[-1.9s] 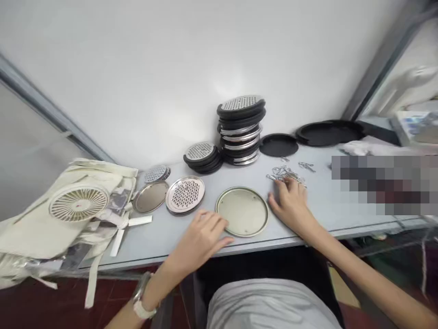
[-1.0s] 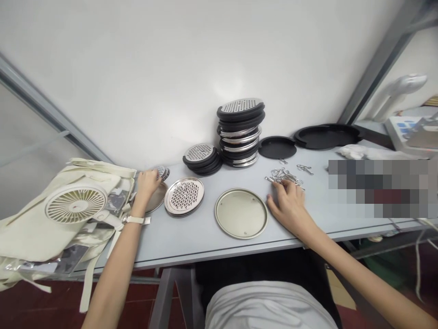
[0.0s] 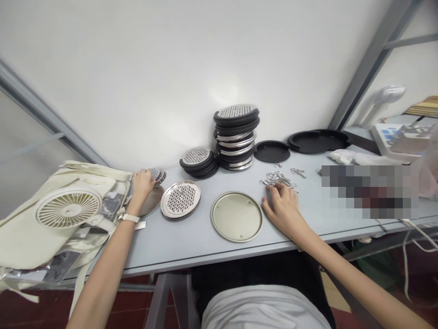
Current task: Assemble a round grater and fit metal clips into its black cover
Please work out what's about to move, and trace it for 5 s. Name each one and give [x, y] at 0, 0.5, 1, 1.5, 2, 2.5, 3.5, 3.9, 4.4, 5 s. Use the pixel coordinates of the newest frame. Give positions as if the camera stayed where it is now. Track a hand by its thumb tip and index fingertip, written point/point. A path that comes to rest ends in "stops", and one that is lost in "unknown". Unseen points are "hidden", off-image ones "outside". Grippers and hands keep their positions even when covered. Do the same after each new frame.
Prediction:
perforated disc with orange patterned underside: [155, 175] [155, 175] [154, 174] [147, 165] [209, 166] [236, 203] [237, 220] [239, 217] stops
left hand: [155, 179]/[151, 177] [155, 179]/[152, 178] [152, 178]/[151, 180] [147, 167]/[146, 168] [197, 164]/[204, 161] [222, 197]/[231, 197] [222, 234]/[235, 229] [230, 239]/[238, 231] [230, 237]/[240, 231] [228, 235]/[236, 237]
right hand: [265, 198]/[267, 188] [265, 198]/[267, 189] [265, 198]/[267, 189] [265, 198]/[267, 188] [268, 194]/[264, 185] [260, 202]/[255, 201] stops

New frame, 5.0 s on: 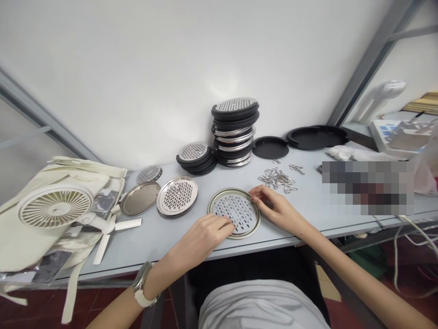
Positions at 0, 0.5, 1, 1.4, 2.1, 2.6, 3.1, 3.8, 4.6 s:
left hand: [226, 232]/[234, 234] [232, 231]/[235, 231] [228, 230]/[234, 227] [229, 236]/[224, 197] [233, 243]/[230, 198] [233, 238]/[229, 200] [235, 238]/[231, 201] [241, 250]/[237, 230] [236, 249]/[234, 232]
right hand: [255, 199]/[250, 197] [254, 201]/[248, 199] [253, 204]/[248, 200] [245, 223]/[243, 188] [245, 241]/[231, 193] [245, 238]/[229, 195] [244, 238]/[229, 197] [237, 231]/[229, 224] [238, 202]/[230, 203]

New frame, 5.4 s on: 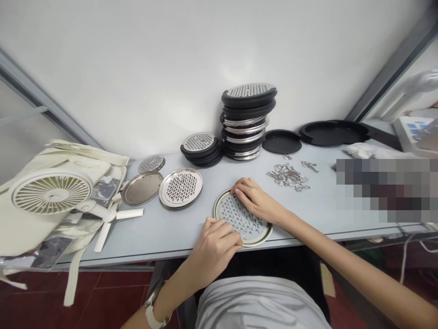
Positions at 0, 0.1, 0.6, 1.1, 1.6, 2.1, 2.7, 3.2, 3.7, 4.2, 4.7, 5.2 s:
perforated disc with orange patterned underside: [242, 218] [242, 217] [243, 215] [242, 214] [249, 210] hidden hidden hidden hidden hidden hidden hidden
shiny perforated steel lid: [181, 187] [181, 187] [181, 187] [181, 180] [225, 174] [248, 198] [246, 201] [246, 203] [247, 202] [248, 203] [247, 202] [222, 220]
round black plastic cover: [282, 142] [282, 142] [282, 142] [282, 142] [282, 142] [282, 142] [282, 142] [282, 142] [282, 142] [280, 141] [299, 128] [271, 182]
left hand: [239, 240]/[237, 249] [239, 240]/[237, 248] [211, 213]/[212, 210] [191, 193]/[191, 195] [191, 174]/[191, 173] [222, 203]/[217, 195] [228, 207]/[222, 200] [228, 208]/[223, 193] [229, 203]/[223, 199] [238, 199]/[221, 197] [240, 199]/[226, 185] [202, 213]/[210, 212]
right hand: [236, 190]/[231, 196] [237, 190]/[232, 195] [252, 183]/[248, 187] [252, 195]/[245, 193] [263, 187]/[253, 176] [268, 184]/[260, 181] [268, 191]/[264, 189] [265, 188]/[265, 190] [283, 155]/[281, 156] [292, 135]/[294, 134] [311, 112]/[317, 112] [293, 177]/[298, 181]

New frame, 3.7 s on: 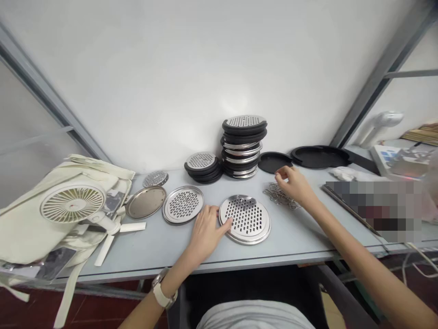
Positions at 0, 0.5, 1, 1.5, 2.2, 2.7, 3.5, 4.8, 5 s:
shiny perforated steel lid: [245, 218] [246, 219] [245, 218] [222, 234] [248, 238] [256, 236] [255, 232] [243, 233] [232, 227]
round black plastic cover: [275, 162] [274, 163] [289, 152] [266, 200] [252, 204] [251, 203] [245, 202] [263, 227] [244, 215]
left hand: [229, 218]/[223, 214] [237, 215]/[221, 213] [238, 215]/[226, 201] [205, 226]/[211, 226] [234, 231]/[228, 223] [240, 229]/[221, 217] [265, 273]/[259, 236] [236, 252]/[245, 227] [235, 234]/[236, 217]
right hand: [277, 176]/[275, 176] [284, 158]/[286, 157] [297, 140]/[303, 140] [285, 196]/[290, 199] [271, 211]/[280, 218] [273, 210]/[280, 219] [266, 203]/[259, 197] [270, 212]/[261, 208] [280, 200]/[271, 197]

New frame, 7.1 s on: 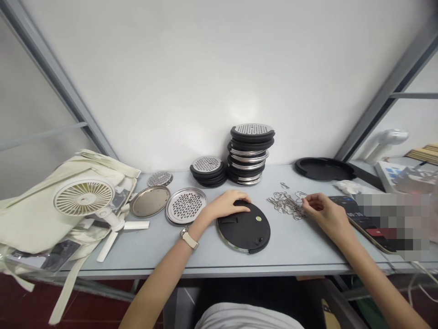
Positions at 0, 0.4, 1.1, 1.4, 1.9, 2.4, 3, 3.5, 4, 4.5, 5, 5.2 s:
shiny perforated steel lid: [233, 247] [243, 247] [247, 225] [246, 230] [242, 240] [242, 240] [242, 240] [242, 240] [243, 241] [244, 242] [260, 250] [260, 251]
round black plastic cover: [244, 226] [246, 223] [246, 208] [246, 213] [238, 221] [238, 222] [238, 223] [238, 224] [239, 224] [239, 226] [241, 234] [241, 235]
small metal clip: [303, 201] [299, 203] [294, 206] [289, 206] [265, 208] [265, 211] [266, 214] [263, 218] stops
left hand: [251, 210]/[252, 205] [240, 199]/[243, 200] [249, 202]/[250, 195] [252, 201]/[248, 196] [264, 208]/[266, 207] [268, 213]/[267, 210] [263, 216]/[265, 213] [261, 216]/[267, 214] [262, 213]/[264, 204] [257, 225]/[252, 219] [259, 223]/[253, 219] [260, 223]/[259, 211]
right hand: [302, 203]/[306, 203] [300, 204]/[304, 204] [296, 206]/[299, 205] [291, 210]/[293, 208] [267, 212]/[268, 213] [268, 218]/[266, 219] [270, 215]/[271, 224] [268, 218]/[268, 225] [268, 218]/[269, 225] [265, 220]/[272, 230] [262, 218]/[266, 227] [264, 219]/[266, 229]

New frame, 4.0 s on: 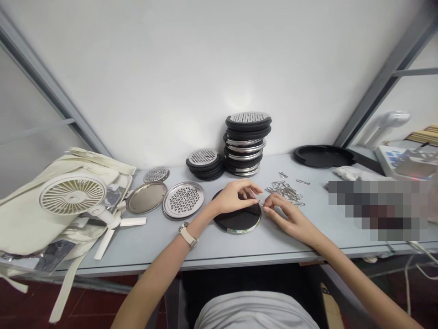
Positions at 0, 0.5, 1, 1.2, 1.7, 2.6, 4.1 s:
shiny perforated steel lid: [242, 231] [243, 233] [258, 240] stops
round black plastic cover: [237, 215] [237, 217] [239, 225] stops
left hand: [259, 202]/[262, 194] [255, 215]/[250, 209] [257, 213]/[251, 209] [258, 213]/[257, 201] [258, 213]/[259, 206] [258, 213]/[255, 206] [258, 213]/[254, 206]

